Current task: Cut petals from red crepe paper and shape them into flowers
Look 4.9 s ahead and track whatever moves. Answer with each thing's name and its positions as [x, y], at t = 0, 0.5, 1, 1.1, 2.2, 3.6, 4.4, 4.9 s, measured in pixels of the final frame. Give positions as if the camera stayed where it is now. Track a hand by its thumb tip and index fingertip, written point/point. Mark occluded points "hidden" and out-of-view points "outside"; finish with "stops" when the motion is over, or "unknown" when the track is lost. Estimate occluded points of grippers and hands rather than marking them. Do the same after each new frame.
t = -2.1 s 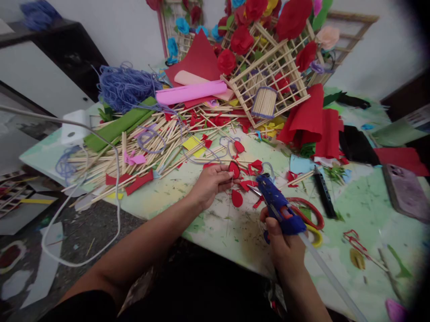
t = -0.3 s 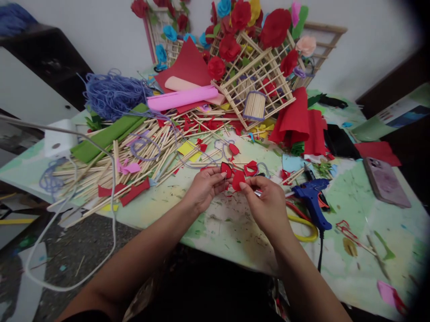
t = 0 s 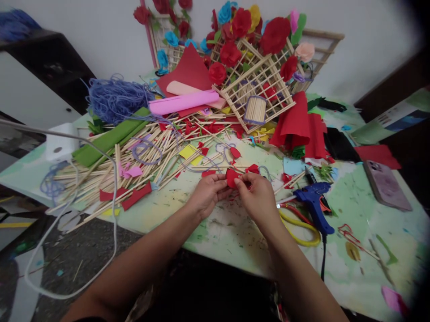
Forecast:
red crepe paper petal: [233, 179] [242, 175] [255, 180] [254, 179] [251, 179] [245, 186] [242, 181] [249, 175]
left hand: [231, 182]/[233, 177] [231, 183]/[230, 179] [236, 191]/[235, 180] [236, 191]/[235, 180] [235, 191]/[232, 179] [231, 186]/[226, 175] [233, 189]/[230, 178] [234, 189]/[231, 179]
right hand: [237, 180]/[236, 186] [247, 176]/[246, 182] [256, 180]/[263, 184] [256, 180]/[261, 185] [255, 179]/[260, 182] [246, 181]/[245, 183] [248, 175]/[250, 176] [253, 174]/[258, 173]

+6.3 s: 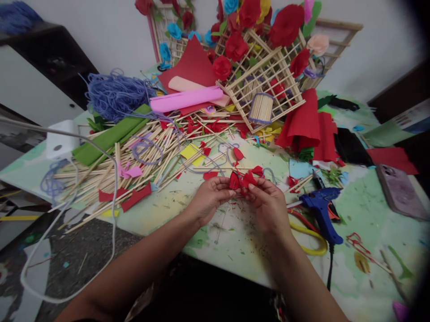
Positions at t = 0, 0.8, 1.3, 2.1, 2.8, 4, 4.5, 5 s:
red petal on thin wire stem: [234, 182] [237, 182] [237, 183] [220, 169] [208, 162] [244, 184] stops
red crepe paper petal: [248, 181] [254, 179] [255, 176] [260, 180] [260, 174] [247, 184] stops
left hand: [237, 193]/[232, 182] [239, 194]/[235, 184] [240, 194]/[236, 183] [224, 180]/[218, 168] [212, 171]/[208, 159] [246, 194]/[241, 181] stops
right hand: [248, 185]/[252, 180] [248, 185]/[251, 186] [254, 183]/[255, 180] [267, 177]/[268, 171] [266, 179]/[269, 174] [248, 187]/[249, 195] stops

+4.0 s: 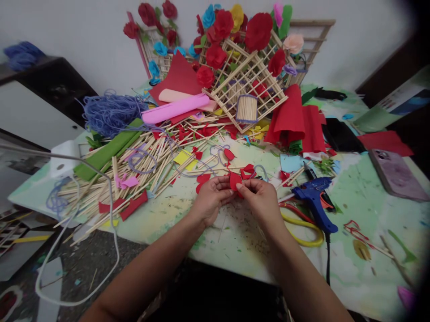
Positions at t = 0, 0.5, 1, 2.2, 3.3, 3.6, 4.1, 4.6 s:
left hand: [236, 192]/[231, 180] [235, 193]/[231, 181] [235, 194]/[230, 182] [231, 187]/[226, 182] [232, 184]/[232, 185] [233, 184]/[233, 186] [235, 188]/[233, 193] [237, 191]/[235, 194]

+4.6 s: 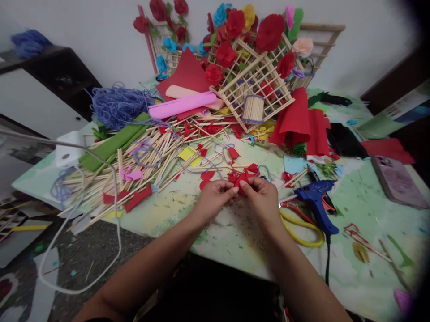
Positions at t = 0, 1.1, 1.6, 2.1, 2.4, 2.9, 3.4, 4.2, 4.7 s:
red petal on thin wire stem: [241, 183] [243, 171] [245, 173] [248, 174] [248, 172] [245, 176] [243, 178] [243, 187] [233, 191]
red crepe paper petal: [242, 183] [243, 170] [245, 173] [249, 173] [248, 172] [245, 176] [243, 178] [243, 187] [233, 191]
left hand: [242, 189]/[239, 191] [239, 186]/[237, 189] [240, 190]/[236, 190] [242, 191]/[236, 190] [242, 192]/[236, 193] [241, 190]/[237, 184] [235, 182]/[240, 178] [223, 184]/[221, 173] [235, 182]/[228, 191]
right hand: [240, 181]/[240, 189] [239, 179]/[237, 186] [237, 181]/[238, 189] [244, 179]/[247, 191] [256, 175]/[248, 179] [250, 179]/[245, 186] [252, 180]/[247, 180] [246, 188]/[245, 189] [236, 187]/[238, 198]

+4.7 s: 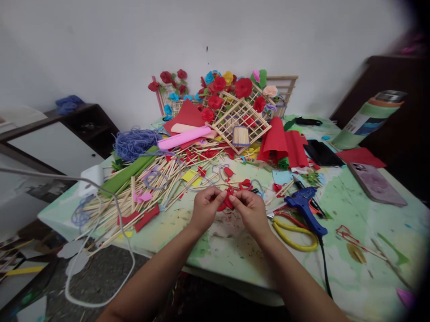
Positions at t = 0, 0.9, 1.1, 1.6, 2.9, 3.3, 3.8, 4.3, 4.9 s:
scissors with yellow and red handles: [290, 227] [290, 227] [290, 227] [290, 227] [269, 220] [255, 202] [243, 194] [242, 200] [243, 201]
red petal on thin wire stem: [227, 200] [225, 199] [223, 189] [217, 176] [216, 177] [212, 174] [210, 173] [215, 175] [217, 176]
red crepe paper petal: [227, 200] [225, 199] [223, 189] [217, 176] [216, 177] [212, 174] [210, 173] [215, 175] [217, 176]
left hand: [228, 192]/[224, 201] [227, 193]/[225, 196] [226, 183]/[222, 186] [219, 173]/[214, 172] [217, 177]/[212, 173] [217, 177]/[210, 170] [218, 173]/[212, 174] [221, 175]/[219, 177] [224, 177]/[221, 177]
right hand: [229, 196]/[232, 206] [227, 197]/[226, 204] [241, 190]/[240, 192] [287, 178]/[288, 188] [293, 227]/[281, 218] [262, 208]/[267, 198] [241, 199]/[246, 182] [244, 208]/[243, 186] [243, 209]/[241, 187]

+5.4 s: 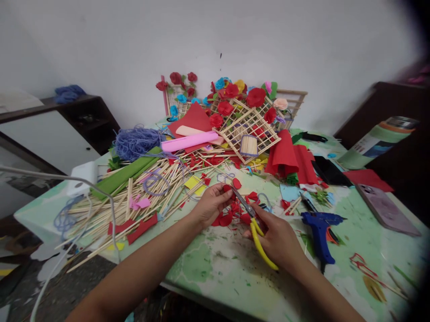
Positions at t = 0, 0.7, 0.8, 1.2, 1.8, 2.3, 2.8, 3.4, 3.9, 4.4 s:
left hand: [236, 192]/[233, 192] [236, 194]/[233, 193] [236, 194]/[233, 194] [234, 197]/[232, 196] [228, 183]/[225, 187] [223, 181]/[221, 180] [231, 189]/[223, 185] [237, 198]/[231, 191] stops
right hand: [252, 228]/[249, 203] [252, 228]/[249, 207] [251, 229]/[250, 207] [250, 231]/[251, 210] [250, 228]/[252, 210] [257, 231]/[255, 210] [257, 224]/[260, 203] [252, 231]/[255, 205] [254, 233]/[250, 208] [254, 231]/[251, 208]

